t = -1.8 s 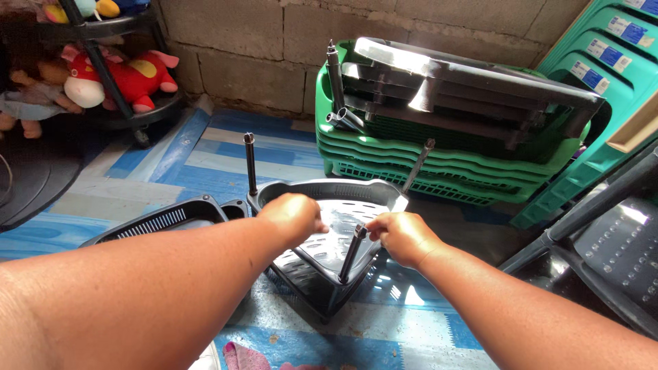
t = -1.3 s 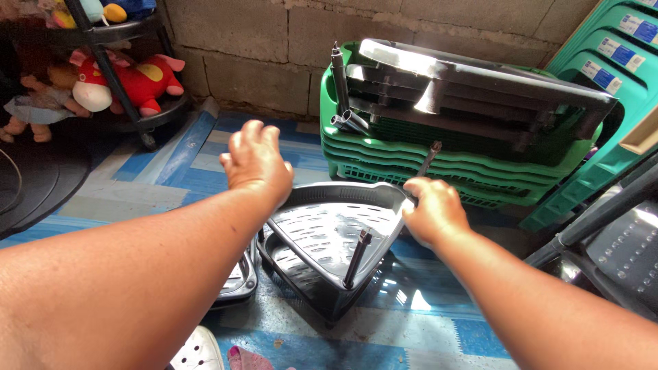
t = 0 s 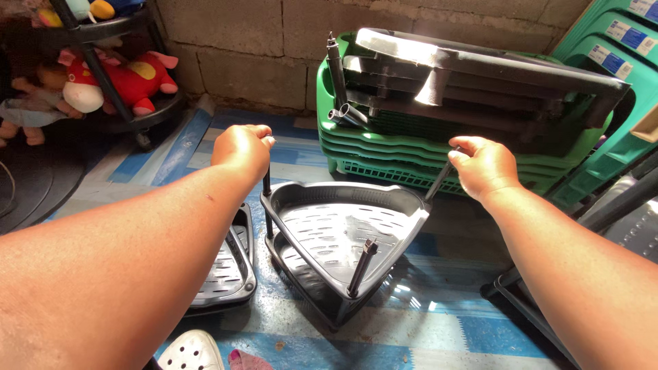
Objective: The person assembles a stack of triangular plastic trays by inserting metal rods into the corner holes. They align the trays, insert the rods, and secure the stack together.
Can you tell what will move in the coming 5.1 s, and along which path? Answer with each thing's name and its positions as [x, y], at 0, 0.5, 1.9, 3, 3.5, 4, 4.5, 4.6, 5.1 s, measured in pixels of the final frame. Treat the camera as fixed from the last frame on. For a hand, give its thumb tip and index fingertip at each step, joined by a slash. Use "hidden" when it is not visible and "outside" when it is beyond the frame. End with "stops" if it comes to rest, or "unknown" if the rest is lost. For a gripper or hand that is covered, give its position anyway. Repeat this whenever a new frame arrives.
left hand: [272, 141]/[269, 132] [274, 144]/[269, 131] [273, 145]/[270, 133] [274, 145]/[272, 135] [274, 145]/[273, 135] [271, 150]/[268, 128] [270, 162]/[249, 126] [266, 163]/[247, 128] [247, 193]/[239, 174]
right hand: [450, 155]/[452, 141] [456, 149]/[457, 140] [448, 155]/[459, 156] [446, 154]/[454, 153] [445, 154]/[453, 149] [447, 154]/[475, 134] [395, 163]/[405, 148] [381, 165]/[384, 161] [324, 169]/[314, 137]

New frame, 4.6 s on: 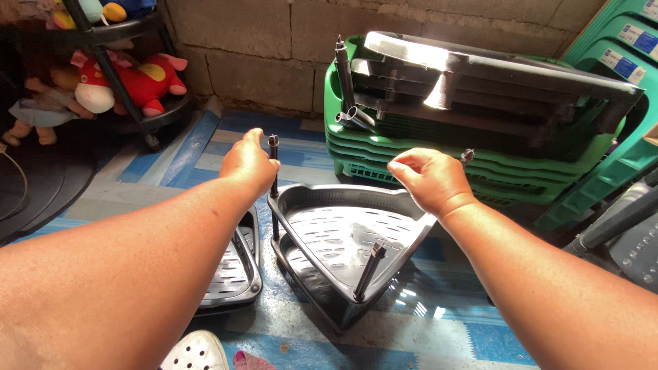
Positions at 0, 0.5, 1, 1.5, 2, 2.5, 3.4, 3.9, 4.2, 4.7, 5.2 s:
black triangular plastic tray: [230, 272] [230, 272] [230, 272] [180, 249] [183, 264] [186, 270] [117, 242] [73, 281] [90, 276] [110, 272] [75, 252]
black triangular plastic tray: [251, 224] [251, 224] [251, 224] [251, 224] [251, 224] [251, 224] [218, 283] [215, 283] [214, 282] [223, 294] [214, 293]
bunch of black connecting rods: hidden hidden hidden hidden hidden hidden [226, 283] [226, 283] [218, 278] [210, 286] [185, 295]
left hand: [276, 165]/[258, 130] [257, 195]/[249, 176] [225, 231]/[213, 230] [215, 280]/[191, 281] [193, 291]/[175, 297] [182, 293]/[160, 310] [125, 280]/[131, 279] [91, 308]/[100, 305] [96, 305]/[106, 303] [105, 291]/[113, 292] [122, 205]/[129, 207]
right hand: [391, 168]/[394, 165] [334, 172]/[325, 140] [261, 219]/[255, 191] [243, 308]/[244, 269] [261, 323]/[277, 274] [258, 317]/[265, 287] [254, 317]/[272, 304] [253, 305]/[259, 308] [253, 293]/[259, 301] [275, 304]/[277, 310] [268, 296]/[278, 296]

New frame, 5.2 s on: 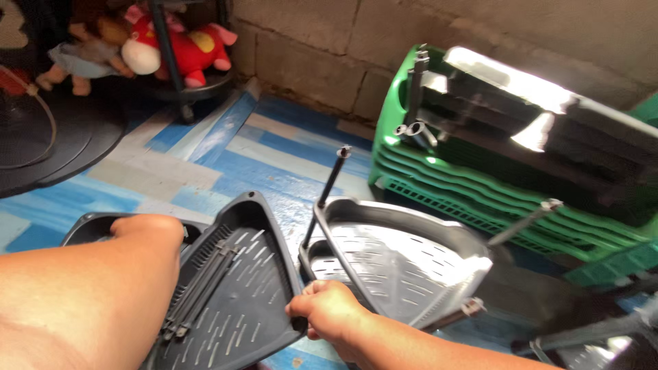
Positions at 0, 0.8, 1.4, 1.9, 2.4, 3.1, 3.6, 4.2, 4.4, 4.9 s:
black triangular plastic tray: [231, 293] [329, 175] [458, 164] [488, 184] [493, 197] [486, 208] [482, 206] [480, 206] [479, 206] [470, 200]
bunch of black connecting rods: [200, 291] [299, 222] [417, 138] [467, 149] [474, 167] [471, 179] [466, 179] [463, 182] [461, 181] [459, 177]
left hand: [149, 176]/[154, 180] outside [363, 67]/[335, 100] [452, 169]/[416, 176] [445, 184]/[418, 197] [433, 195]/[412, 209] [429, 197]/[411, 211] [427, 203]/[402, 212] [425, 203]/[400, 209] [346, 130]/[338, 159]
right hand: [289, 308]/[299, 310] [373, 205]/[372, 208] [538, 207]/[528, 221] [546, 238]/[536, 248] [542, 242]/[527, 252] [525, 245]/[510, 253] [520, 248]/[505, 255] [512, 253]/[494, 258] [510, 253]/[492, 258] [512, 250]/[496, 263]

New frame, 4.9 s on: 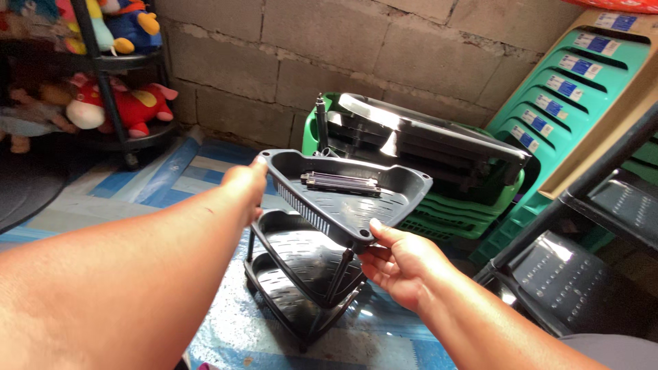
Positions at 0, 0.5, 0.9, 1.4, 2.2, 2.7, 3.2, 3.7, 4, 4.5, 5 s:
left hand: [262, 158]/[260, 181] [267, 144]/[266, 160] [269, 149]/[271, 160] [265, 157]/[256, 188] [341, 207]/[353, 236] [345, 208]/[352, 238] [343, 213]/[350, 240] [347, 222]/[345, 243] [344, 220]/[300, 193] [356, 240]/[351, 237] [355, 242]/[350, 238]
right hand: [374, 223]/[368, 234] [375, 225]/[371, 239] [375, 227]/[370, 239] [373, 224]/[369, 237] [373, 225]/[364, 237] [372, 227]/[365, 237] [371, 228]/[363, 240] [380, 236]/[400, 241] [372, 246]/[371, 238] [370, 256]/[363, 246] [369, 256]/[360, 248]

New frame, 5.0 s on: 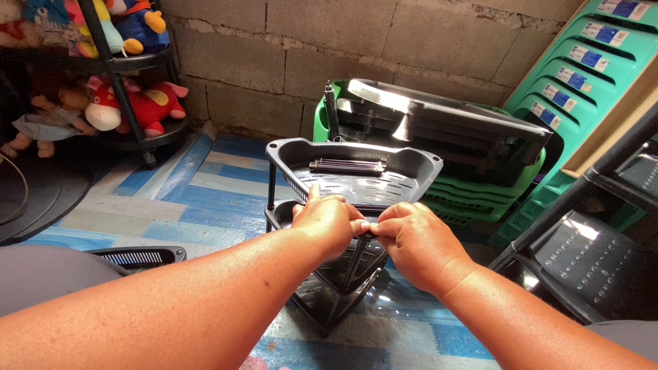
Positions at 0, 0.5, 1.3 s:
left hand: [367, 227]/[363, 223] [367, 226]/[362, 222] [347, 246]/[348, 224]
right hand: [381, 240]/[372, 232] [380, 240]/[374, 233] [380, 220]/[381, 208]

